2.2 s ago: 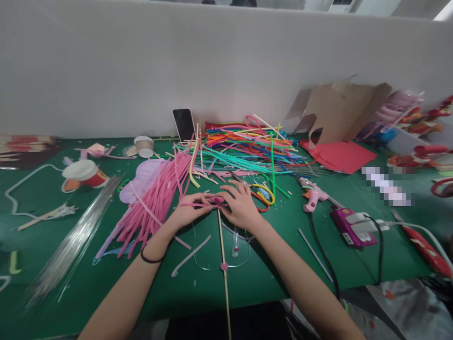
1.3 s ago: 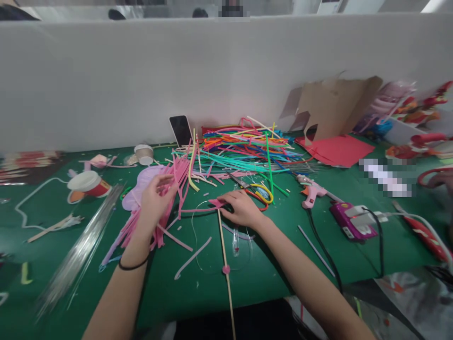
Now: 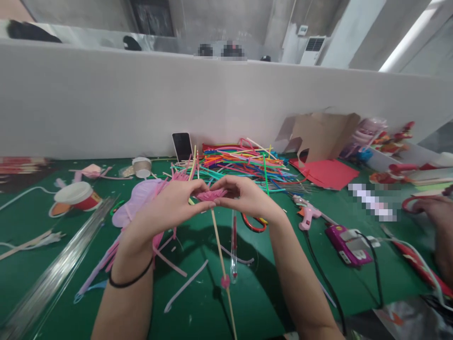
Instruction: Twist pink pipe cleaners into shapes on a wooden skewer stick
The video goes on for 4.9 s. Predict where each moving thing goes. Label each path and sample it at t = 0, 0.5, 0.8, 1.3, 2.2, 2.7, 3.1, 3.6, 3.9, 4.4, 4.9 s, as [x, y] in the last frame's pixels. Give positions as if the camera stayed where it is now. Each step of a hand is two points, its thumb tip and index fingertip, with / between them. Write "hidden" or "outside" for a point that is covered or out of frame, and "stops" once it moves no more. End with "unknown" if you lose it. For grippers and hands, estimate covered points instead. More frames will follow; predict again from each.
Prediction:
wooden skewer with pink pipe cleaners and clear loop: [223, 269] [241, 264] [241, 262] [242, 259] [234, 261] [233, 259] [231, 257] [233, 262] [233, 262] [230, 268] [232, 262]
left hand: [217, 203]/[211, 198] [223, 201]/[218, 208] [224, 198]/[222, 204] [223, 195]/[221, 200] [222, 191]/[219, 200] [219, 189]/[216, 196] [216, 189]/[214, 195] [222, 191]/[220, 198] stops
right hand: [216, 202]/[211, 192] [220, 195]/[221, 194] [224, 193]/[222, 195] [224, 187]/[222, 191] [223, 189]/[221, 193] [221, 189]/[217, 191] [218, 189]/[213, 190] [218, 183]/[222, 194] [216, 186]/[223, 195] [217, 189]/[223, 198] [222, 184]/[222, 195]

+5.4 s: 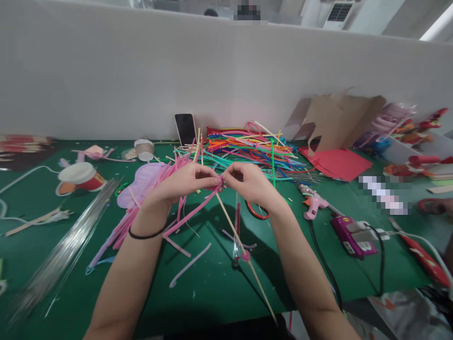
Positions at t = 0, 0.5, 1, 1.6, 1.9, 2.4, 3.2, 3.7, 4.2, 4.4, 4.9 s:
wooden skewer with pink pipe cleaners and clear loop: [242, 247] [207, 146] [204, 147] [209, 157] [213, 157] [218, 154] [229, 114] [227, 82] [231, 91] [223, 97] [216, 75]
left hand: [224, 181]/[223, 187] [179, 147]/[180, 151] [176, 138]/[183, 144] [196, 153]/[191, 168] [200, 158]/[195, 172] [196, 158]/[189, 173] [188, 138]/[190, 151] [189, 139]/[191, 147] [203, 144]/[204, 149] [212, 149]/[210, 148] [215, 153]/[210, 149]
right hand: [223, 176]/[223, 182] [252, 153]/[246, 150] [222, 164]/[217, 180] [209, 184]/[214, 192] [220, 168]/[219, 173] [209, 182]/[206, 184] [236, 149]/[235, 159] [203, 180]/[205, 184] [210, 183]/[210, 185] [210, 181]/[211, 176] [225, 158]/[221, 151]

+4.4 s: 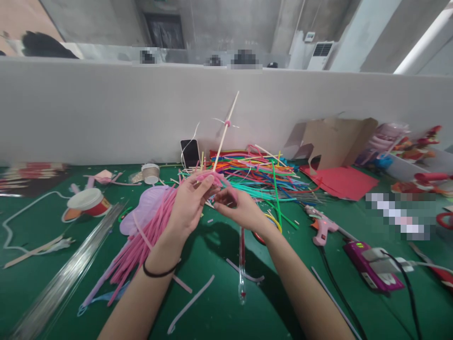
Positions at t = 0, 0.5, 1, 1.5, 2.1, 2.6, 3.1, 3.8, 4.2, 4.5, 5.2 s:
wooden skewer with pink pipe cleaners and clear loop: [226, 130] [219, 115] [210, 114] [212, 107] [303, 247] [236, 270] [212, 279] [219, 278] [222, 278] [219, 277] [221, 286]
left hand: [216, 177]/[214, 175] [219, 181]/[214, 176] [218, 181]/[213, 175] [220, 181]/[214, 177] [227, 200]/[234, 189] [219, 188]/[222, 192] [217, 200]/[209, 206] [219, 197]/[218, 200] [220, 197]/[219, 199] [220, 196]/[218, 197] [223, 204]/[217, 208]
right hand: [214, 207]/[215, 201] [229, 185]/[225, 178] [224, 189]/[222, 184] [224, 187]/[224, 189] [235, 184]/[233, 185] [229, 184]/[228, 185] [237, 192]/[221, 192] [225, 190]/[223, 192] [224, 194]/[222, 189] [225, 192]/[225, 192] [229, 189]/[221, 196]

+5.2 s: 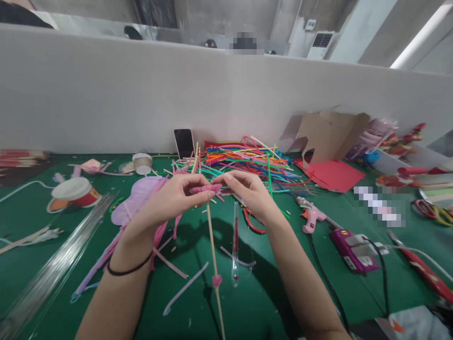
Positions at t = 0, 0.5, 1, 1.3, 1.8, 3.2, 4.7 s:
wooden skewer with pink pipe cleaners and clear loop: [215, 270] [210, 278] [211, 281] [211, 274] [212, 270] [207, 272] [191, 262]
left hand: [218, 193]/[211, 198] [221, 204]/[217, 206] [222, 205]/[219, 206] [220, 198]/[215, 201] [219, 193]/[213, 196] [216, 191]/[213, 202] [207, 183]/[207, 189]
right hand: [223, 178]/[216, 185] [226, 190]/[227, 203] [233, 189]/[230, 201] [228, 187]/[224, 197] [214, 187]/[217, 192] stops

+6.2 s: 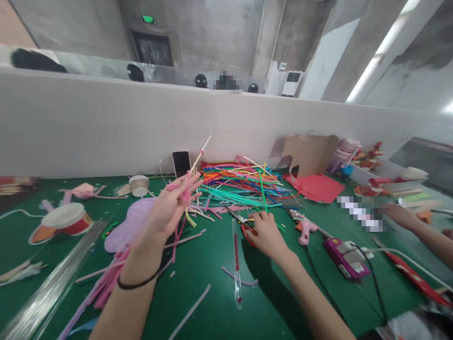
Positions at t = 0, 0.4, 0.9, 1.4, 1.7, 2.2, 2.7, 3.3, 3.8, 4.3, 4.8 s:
wooden skewer with pink pipe cleaners and clear loop: [197, 161] [213, 165] [213, 166] [217, 170] [221, 174] [227, 183] [241, 188] [242, 192] stops
scissors with red and yellow handles: [246, 225] [244, 224] [255, 221] [257, 225] [254, 228] [256, 235] [245, 239] [238, 239] [237, 241] stops
left hand: [192, 181]/[197, 173] [187, 177]/[200, 174] [174, 175]/[194, 177] [182, 176]/[200, 179] [186, 177]/[203, 181] [192, 177]/[213, 186] [217, 189]/[228, 196] [208, 189]/[229, 198] [202, 190]/[225, 198] [197, 190]/[225, 199] [198, 194]/[225, 201]
right hand: [248, 228]/[247, 218] [252, 230]/[250, 222] [254, 225]/[257, 212] [257, 221]/[249, 216] [258, 231]/[246, 218] [246, 231]/[243, 221] [235, 238]/[239, 223] [228, 246]/[235, 224] [225, 248]/[235, 229] [225, 250]/[234, 228] [226, 250]/[233, 235]

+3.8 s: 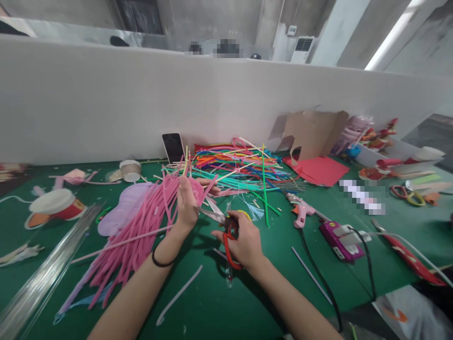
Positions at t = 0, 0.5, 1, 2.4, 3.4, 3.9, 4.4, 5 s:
wooden skewer with pink pipe cleaners and clear loop: [228, 175] [228, 176] [228, 175] [221, 179] [223, 176] [219, 178] [203, 145] [202, 106]
scissors with red and yellow handles: [228, 226] [228, 225] [226, 228] [223, 239] [221, 234] [229, 232] [237, 216] [237, 228]
left hand: [185, 175]/[214, 183] [180, 175]/[213, 184] [181, 179]/[213, 186] [180, 178]/[210, 184] [182, 178]/[211, 184] [179, 176]/[209, 183] [147, 163]/[171, 160] [185, 175]/[191, 159]
right hand: [215, 233]/[227, 214] [214, 235]/[225, 214] [215, 235]/[223, 220] [214, 235]/[221, 236] [210, 236]/[224, 236] [219, 232]/[228, 238] [233, 218]/[242, 224] [196, 187]/[192, 189]

